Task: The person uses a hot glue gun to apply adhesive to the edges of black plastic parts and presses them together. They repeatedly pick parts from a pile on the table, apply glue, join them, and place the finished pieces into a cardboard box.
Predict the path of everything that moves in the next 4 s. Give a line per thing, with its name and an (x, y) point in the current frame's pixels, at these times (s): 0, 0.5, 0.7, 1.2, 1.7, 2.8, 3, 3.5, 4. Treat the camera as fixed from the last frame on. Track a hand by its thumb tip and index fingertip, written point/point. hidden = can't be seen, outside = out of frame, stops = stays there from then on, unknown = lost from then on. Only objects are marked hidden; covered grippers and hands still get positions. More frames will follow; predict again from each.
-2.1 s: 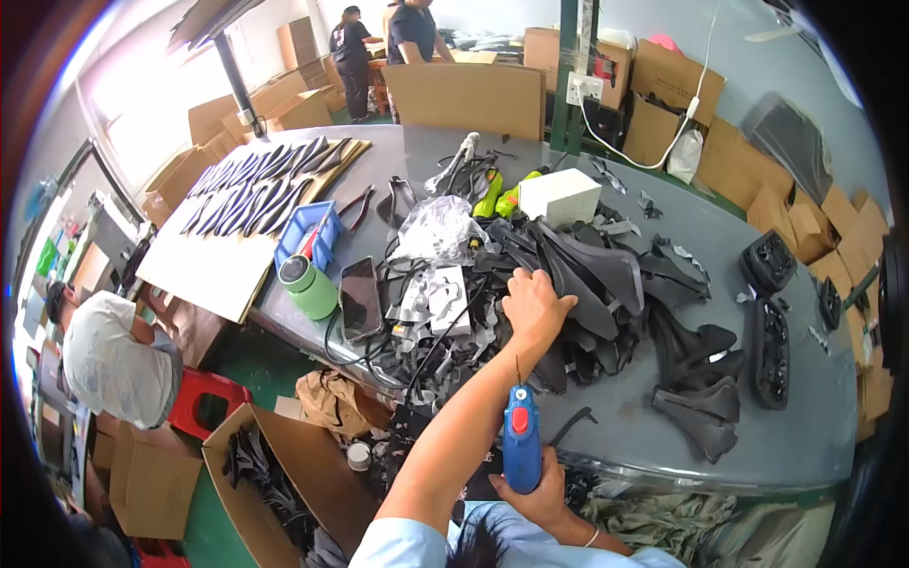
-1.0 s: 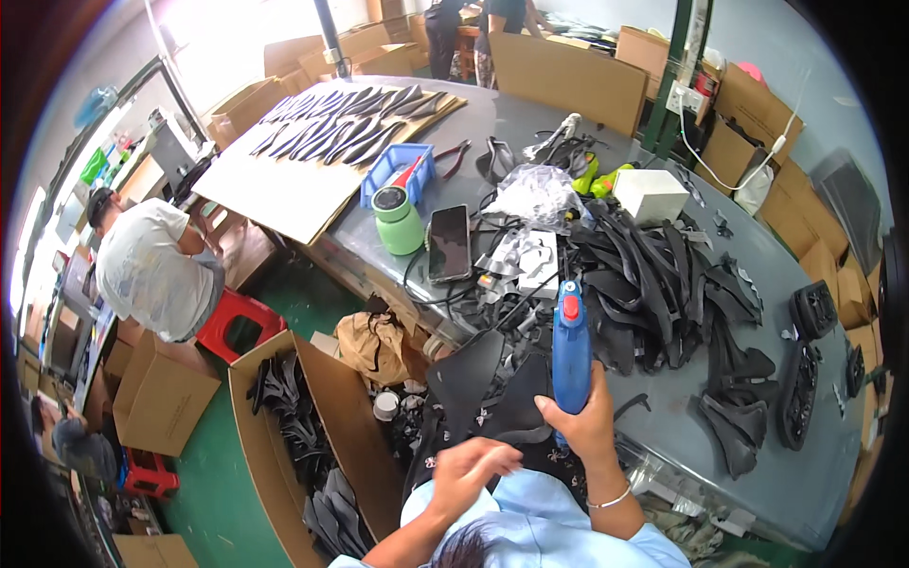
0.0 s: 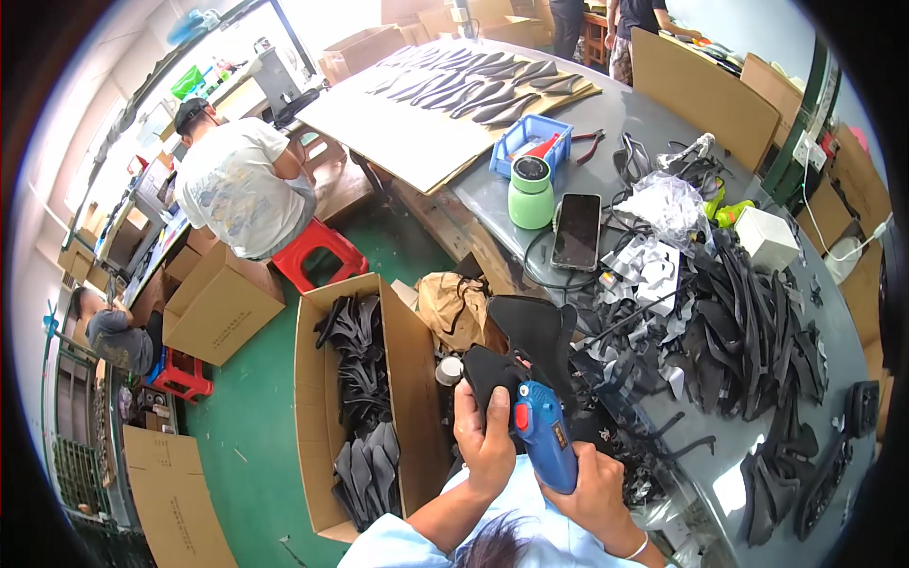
blue glue-gun-style hot tool with red button: (545, 435) (550, 436) (575, 420) (665, 343) (657, 347) (559, 439) stops
black forked saddle-shaped part: (514, 355) (531, 361) (517, 401) (563, 422) (498, 424) (411, 394) (410, 400) (411, 406) (406, 370)
left hand: (499, 391)/(496, 368) (516, 407)/(507, 381) (518, 416)/(521, 386) (567, 517)/(576, 487) (499, 419)/(549, 393) (464, 390)/(483, 359) (487, 390)/(495, 361) (487, 393)/(478, 363) (495, 398)/(500, 371)
right hand: (545, 480)/(570, 449) (542, 481)/(575, 450) (564, 468)/(598, 432) (613, 407)/(644, 377) (596, 410)/(635, 379) (564, 482)/(586, 447) (560, 483)/(583, 449) stops

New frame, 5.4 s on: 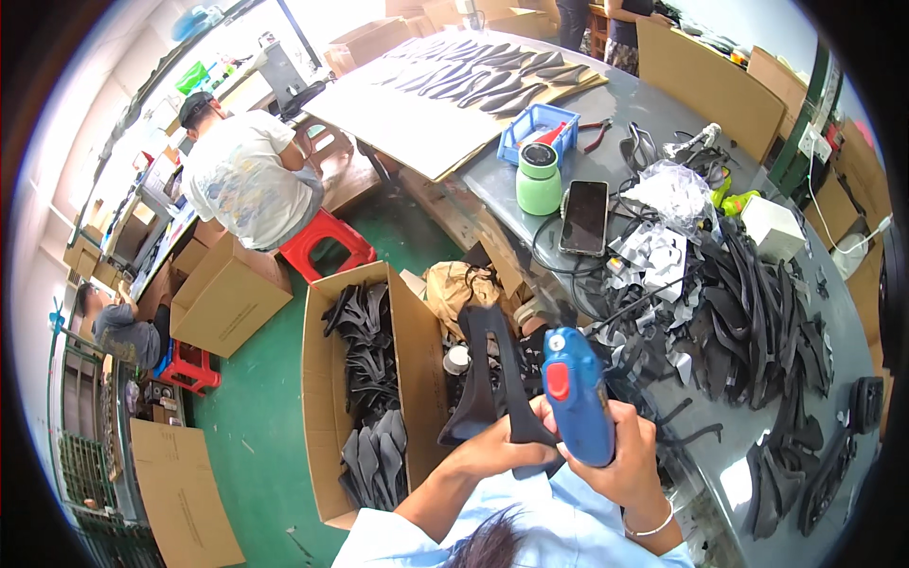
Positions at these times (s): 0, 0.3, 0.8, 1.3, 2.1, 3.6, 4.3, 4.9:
blue glue-gun-style hot tool with red button: (577, 396) (532, 439) (569, 427) (569, 428) (558, 441) (545, 428) stops
black forked saddle-shaped part: (493, 386) (467, 390) (462, 399) (454, 403) (418, 361) (441, 378) (448, 382) (490, 405)
left hand: (552, 449)/(562, 414) (502, 355)/(512, 323) (490, 376)/(487, 336) (501, 386)/(508, 351) (489, 397)/(509, 381) (461, 363)/(448, 333) (490, 380)/(484, 346) (509, 425)/(525, 383)
right hand: (563, 459)/(592, 414) (540, 488)/(559, 446) (565, 475)/(597, 436) (570, 473)/(594, 439) (576, 480)/(589, 447) (545, 474)/(570, 442) (554, 469)/(576, 437) (554, 469)/(584, 433)

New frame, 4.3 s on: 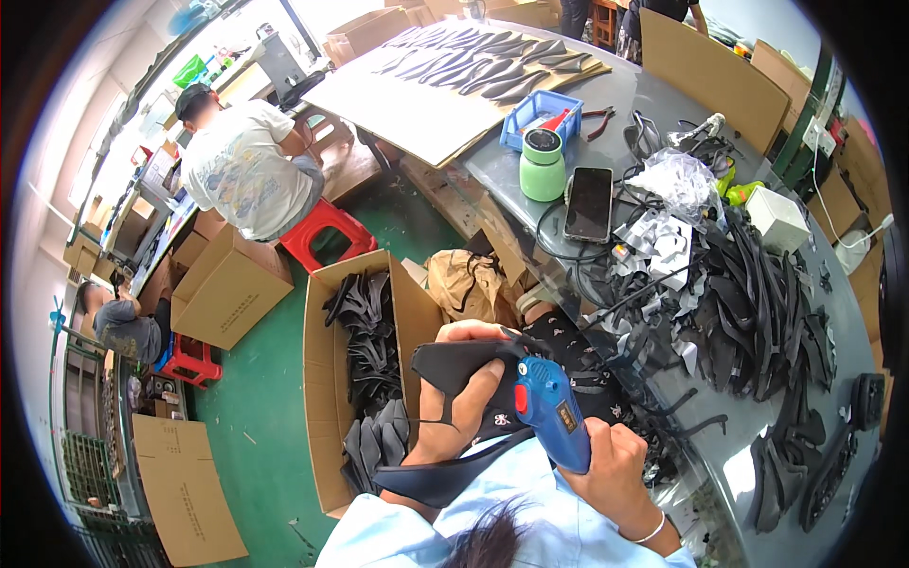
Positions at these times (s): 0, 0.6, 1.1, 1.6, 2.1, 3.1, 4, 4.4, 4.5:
blue glue-gun-style hot tool with red button: (551, 413) (558, 413) (654, 321) (565, 410) (548, 419) (599, 404) (723, 394) (690, 359) (680, 361)
black forked saddle-shaped part: (456, 368) (498, 393) (541, 388) (441, 334) (445, 336) (401, 456) hidden hidden hidden
black forked saddle-shaped part: hidden hidden hidden hidden hidden hidden (690, 302) (618, 394) (607, 401)
left hand: (498, 367)/(492, 332) (516, 414)/(533, 371) (555, 435)/(582, 407) (467, 360)/(477, 350) (484, 374)/(486, 367) (545, 324)/(553, 327) (681, 349)/(680, 333) (605, 403)/(597, 383) (593, 388)/(581, 347)
right hand: (560, 459)/(583, 427) (560, 459)/(592, 423) (606, 383)/(640, 358) (576, 448)/(593, 423) (563, 454)/(578, 428) (587, 447)/(619, 417) (676, 412)/(702, 406) (659, 405)/(685, 385) (651, 411)/(675, 386)

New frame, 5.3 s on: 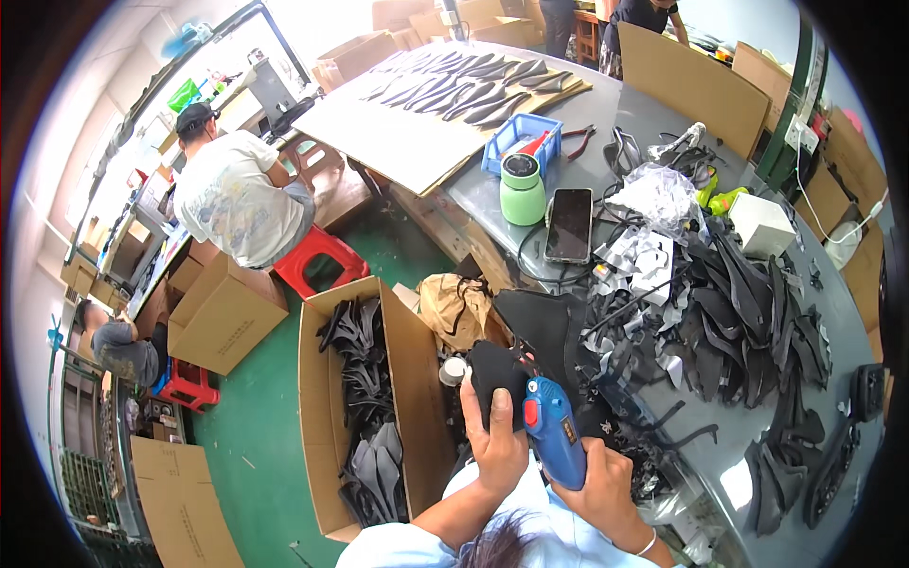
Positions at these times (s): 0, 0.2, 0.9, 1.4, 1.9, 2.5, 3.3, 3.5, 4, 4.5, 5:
blue glue-gun-style hot tool with red button: (554, 433) (552, 434) (624, 353) (610, 362) (551, 435) (554, 434) (546, 437) (546, 435) (540, 439) (538, 447) (559, 411)
black forked saddle-shaped part: (517, 349) (526, 353) (565, 422) (498, 418) (436, 407) (413, 399) (397, 405) (399, 401) (410, 340) (454, 386) (475, 391)
left hand: (499, 391)/(485, 357) (507, 398)/(491, 363) (548, 431)/(542, 399) (516, 408)/(550, 385) (439, 415)/(457, 360) (449, 384)/(470, 353) (476, 384)/(465, 354) (484, 386)/(477, 356) (487, 397)/(501, 371) (527, 407)/(530, 383) (535, 451)/(542, 424)
right hand: (554, 477)/(579, 445) (552, 479)/(577, 446) (593, 414)/(631, 377) (574, 430)/(610, 390) (539, 488)/(579, 447) (556, 480)/(583, 446) (541, 485)/(572, 450) (539, 486)/(571, 450) (552, 480)/(570, 451) (537, 499)/(560, 460) (545, 472)/(574, 430)

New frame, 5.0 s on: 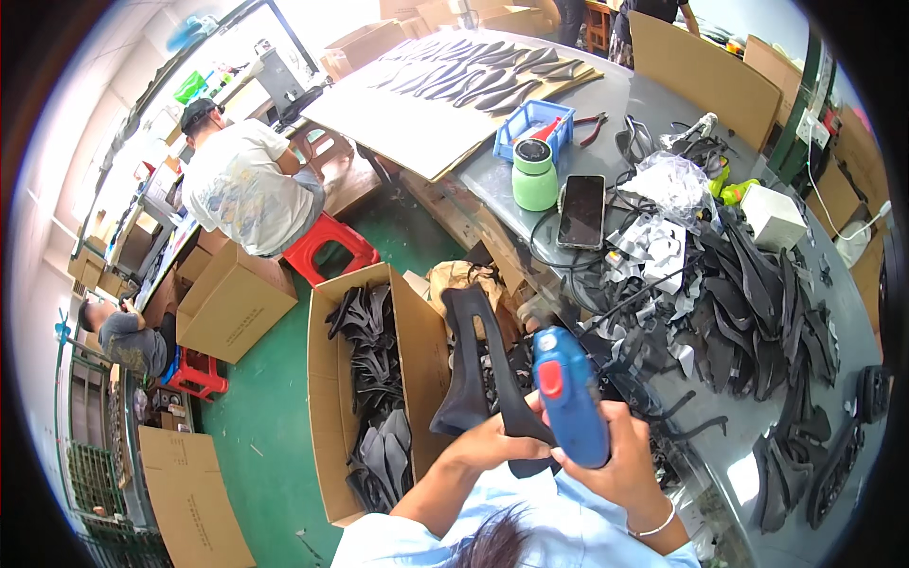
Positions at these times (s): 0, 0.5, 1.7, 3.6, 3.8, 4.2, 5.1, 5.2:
blue glue-gun-style hot tool with red button: (570, 398) (569, 417) (561, 439) (549, 420) (549, 419) (545, 428) (643, 336) (622, 351)
black forked saddle-shaped part: (486, 376) (451, 389) (422, 356) (455, 382) (457, 381) (475, 379) (539, 386) (522, 372)
left hand: (545, 438)/(552, 411) (480, 355)/(472, 325) (498, 396)/(514, 379) (485, 372)/(467, 342) (489, 374)/(478, 343) (500, 389)/(510, 356) (547, 428)/(568, 392) (523, 393)/(540, 366)
right hand: (555, 460)/(584, 416) (557, 473)/(595, 432) (577, 477)/(592, 446) (546, 470)/(577, 434) (555, 465)/(579, 433) (556, 470)/(577, 438) (595, 392)/(630, 369) (579, 408)/(619, 380)

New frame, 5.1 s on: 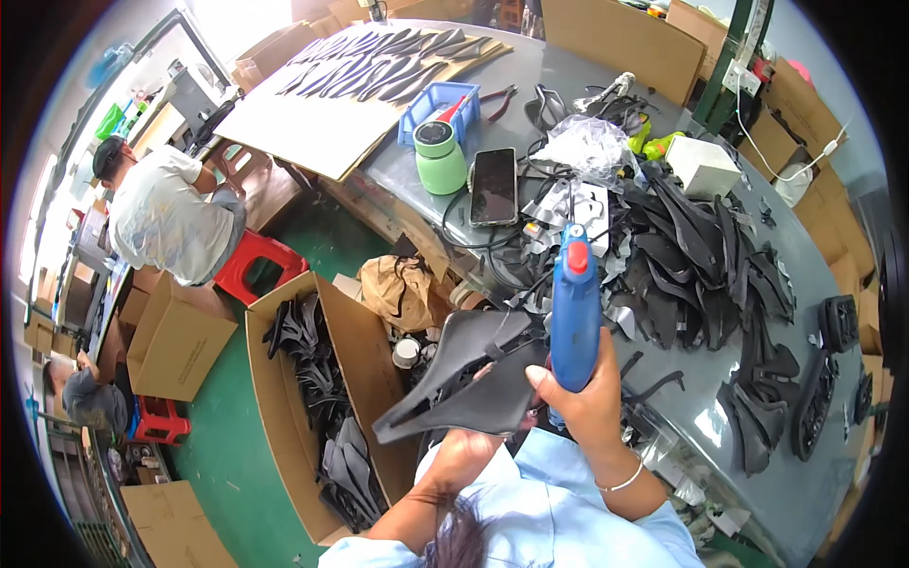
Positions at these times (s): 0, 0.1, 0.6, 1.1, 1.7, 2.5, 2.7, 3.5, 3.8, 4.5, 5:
blue glue-gun-style hot tool with red button: (575, 308) (555, 326) (505, 404) (506, 408) (503, 414) (529, 396) (525, 398) (593, 403) (625, 393) (624, 322) (611, 330)
black forked saddle-shaped part: (472, 376) (453, 363) (362, 364) (356, 365) (350, 347) (321, 449) (342, 464) hidden hidden hidden hidden
black forked saddle-shaped part: (692, 227) (692, 227) (692, 227) (692, 227) (692, 227) (692, 227) (692, 227) (692, 227) (692, 224) (551, 358) (494, 378)
left hand: (487, 419)/(505, 377) (455, 386)/(471, 354) (377, 395)/(378, 364) (386, 408)/(385, 373) (371, 380)/(381, 353) (322, 436)/(331, 440) (346, 467)/(362, 464) (672, 245)/(662, 265) (672, 235)/(664, 242) (522, 405)/(514, 390) (466, 374)/(469, 354)
right hand: (532, 375)/(567, 345) (518, 393)/(557, 357) (502, 456)/(533, 417) (504, 459)/(532, 420) (520, 450)/(534, 423) (527, 443)/(548, 408) (525, 443)/(545, 409) (558, 435)/(602, 411) (589, 422)/(622, 406) (591, 376)/(620, 349) (572, 394)/(602, 362)

